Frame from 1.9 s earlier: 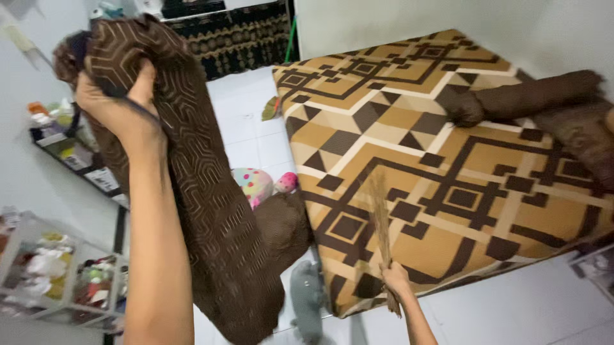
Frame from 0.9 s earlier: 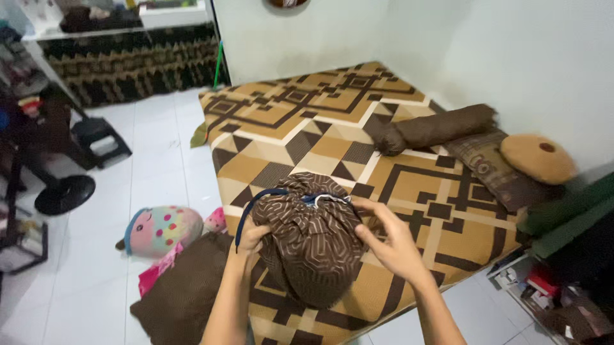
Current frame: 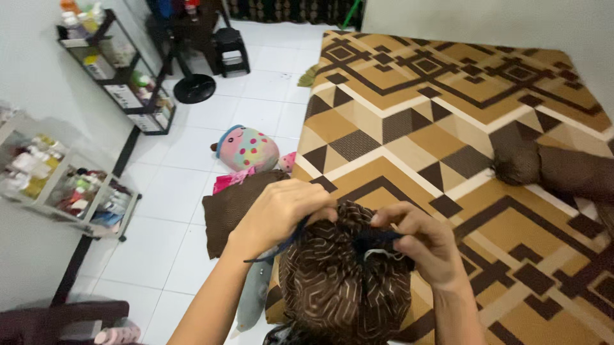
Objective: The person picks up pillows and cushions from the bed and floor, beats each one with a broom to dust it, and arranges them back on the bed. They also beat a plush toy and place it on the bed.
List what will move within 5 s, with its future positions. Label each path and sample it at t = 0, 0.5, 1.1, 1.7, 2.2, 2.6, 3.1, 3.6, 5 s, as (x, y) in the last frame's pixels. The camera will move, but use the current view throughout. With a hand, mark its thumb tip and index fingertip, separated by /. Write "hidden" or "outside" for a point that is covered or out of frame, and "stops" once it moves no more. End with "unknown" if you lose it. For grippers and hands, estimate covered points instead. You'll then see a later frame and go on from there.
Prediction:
brown patterned bolster: (345, 283) (337, 286) (329, 292) (326, 300) (348, 303) (357, 307) (358, 309) (361, 309) (364, 296)
left hand: (330, 220)/(329, 207) (263, 233)/(261, 241) (310, 236)/(312, 207) (300, 259)/(299, 252) (316, 258)/(311, 262) (347, 235)/(358, 240) (358, 246)/(360, 243) (361, 234)/(365, 230) (329, 233)/(320, 231)
right hand: (397, 243)/(402, 248) (426, 254)/(430, 263) (375, 234)/(375, 203) (343, 263)/(346, 253) (383, 258)/(382, 256) (381, 251)/(380, 250) (355, 227)/(357, 224) (375, 233)/(377, 227) (407, 223)/(404, 232)

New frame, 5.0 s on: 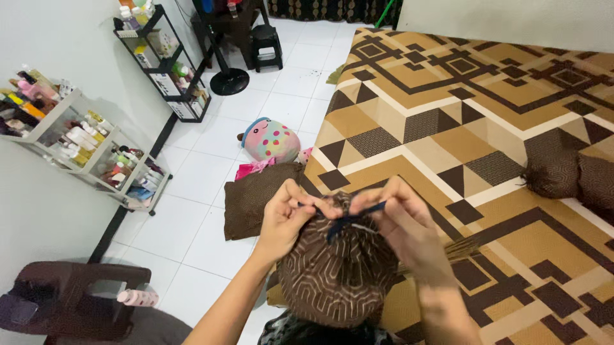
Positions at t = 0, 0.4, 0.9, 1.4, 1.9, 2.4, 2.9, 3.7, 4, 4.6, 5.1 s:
brown patterned bolster: (338, 268) (343, 269) (361, 256) (372, 238) (424, 251) outside (515, 305) (507, 277) (528, 208) outside outside
left hand: (314, 207)/(305, 203) (318, 226)/(311, 224) (345, 266)/(341, 215) (360, 225)/(357, 214) (349, 288)/(366, 244) (462, 312)/(473, 292) (426, 270)/(446, 251) (439, 257)/(459, 236) (474, 179)/(471, 178) outside (484, 234)/(473, 204)
right hand: (388, 200)/(384, 209) (394, 207)/(397, 225) (423, 170)/(420, 175) (371, 275)/(412, 254) (484, 290)/(464, 271) outside outside outside outside outside (542, 211)/(529, 193)

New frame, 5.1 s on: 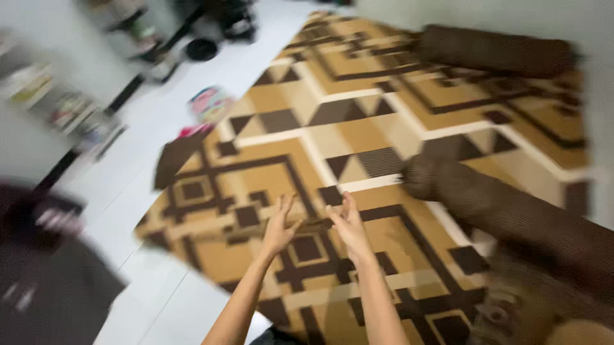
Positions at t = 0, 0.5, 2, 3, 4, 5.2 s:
brown patterned pillow: (176, 158) (176, 158) (176, 158) (176, 158) (159, 122) (146, 173)
left hand: (301, 224)/(292, 194) (209, 263)/(204, 236) (90, 195)/(95, 186) (211, 185)/(219, 173) (140, 131)/(141, 128) (104, 186)/(108, 181)
right hand: (330, 209)/(347, 193) (225, 233)/(243, 219) (128, 158)/(147, 154) (214, 190)/(239, 192) (218, 177)/(239, 178) (225, 231)/(235, 239)

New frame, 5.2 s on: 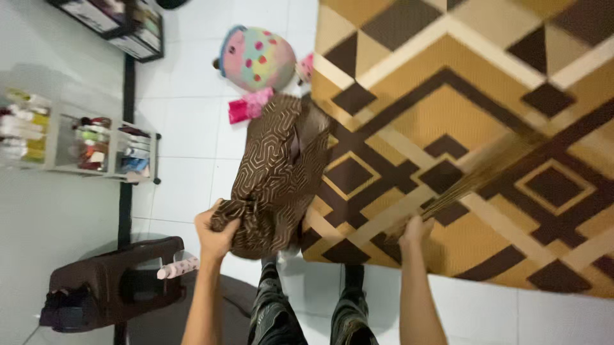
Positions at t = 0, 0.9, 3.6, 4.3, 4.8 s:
stick broom: (465, 185) hidden (216, 325) (262, 311) outside
brown patterned pillow: (278, 177) (79, 324) outside outside outside
left hand: (238, 220)/(237, 210) outside outside outside outside
right hand: (403, 204)/(415, 208) outside (215, 292)/(223, 285) (236, 264)/(249, 263) (162, 271)/(161, 250)

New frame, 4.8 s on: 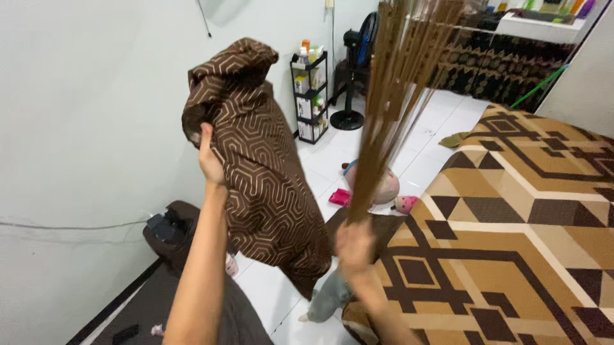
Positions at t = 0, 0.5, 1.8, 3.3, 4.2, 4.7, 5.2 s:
stick broom: (384, 125) (352, 206) (298, 189) (342, 219) (303, 153) (331, 134) (334, 220)
brown patterned pillow: (259, 172) (231, 162) (325, 276) (250, 220) (255, 186) (253, 208) (239, 199)
left hand: (204, 126)/(225, 115) (175, 133)/(197, 119) (305, 244)/(310, 242) (216, 153)/(220, 162) (216, 125)/(230, 141) (214, 132)/(237, 141) (199, 124)/(214, 133)
right hand: (346, 231)/(343, 223) (340, 241)/(341, 249) (312, 264)/(316, 261) (351, 244)/(348, 257) (321, 234)/(317, 249) (348, 209)/(343, 227) (349, 251)/(347, 261)

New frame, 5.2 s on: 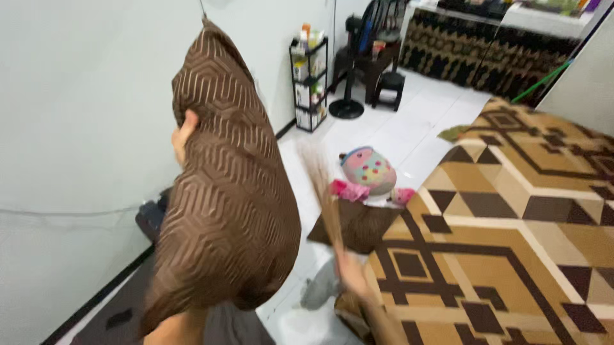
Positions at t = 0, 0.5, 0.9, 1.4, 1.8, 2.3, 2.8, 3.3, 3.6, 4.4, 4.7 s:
stick broom: (328, 211) (330, 295) (342, 137) (359, 111) (310, 118) (312, 217) (289, 186) (319, 135) (330, 248) (377, 258) (428, 252)
brown patterned pillow: (230, 187) (213, 160) (266, 195) (298, 216) (305, 262) (267, 185) (243, 178) (250, 170) (258, 183) (307, 209) (344, 226)
left hand: (188, 107)/(206, 117) (158, 120)/(203, 108) (204, 140)/(208, 136) (240, 211)/(213, 174) (276, 215)/(273, 201) (256, 143)/(259, 135) (202, 120)/(192, 108) (231, 122)/(220, 108) (228, 140)/(221, 123) (306, 166)/(291, 146) (336, 177)/(313, 150)
right hand: (342, 242)/(339, 252) (330, 292)/(336, 300) (317, 247)/(324, 227) (340, 200)/(344, 189) (309, 185)/(320, 181) (323, 273)/(324, 279) (317, 254)/(316, 259) (325, 220)/(320, 228) (325, 283)/(328, 282) (376, 294)/(378, 295) (416, 289)/(435, 296)

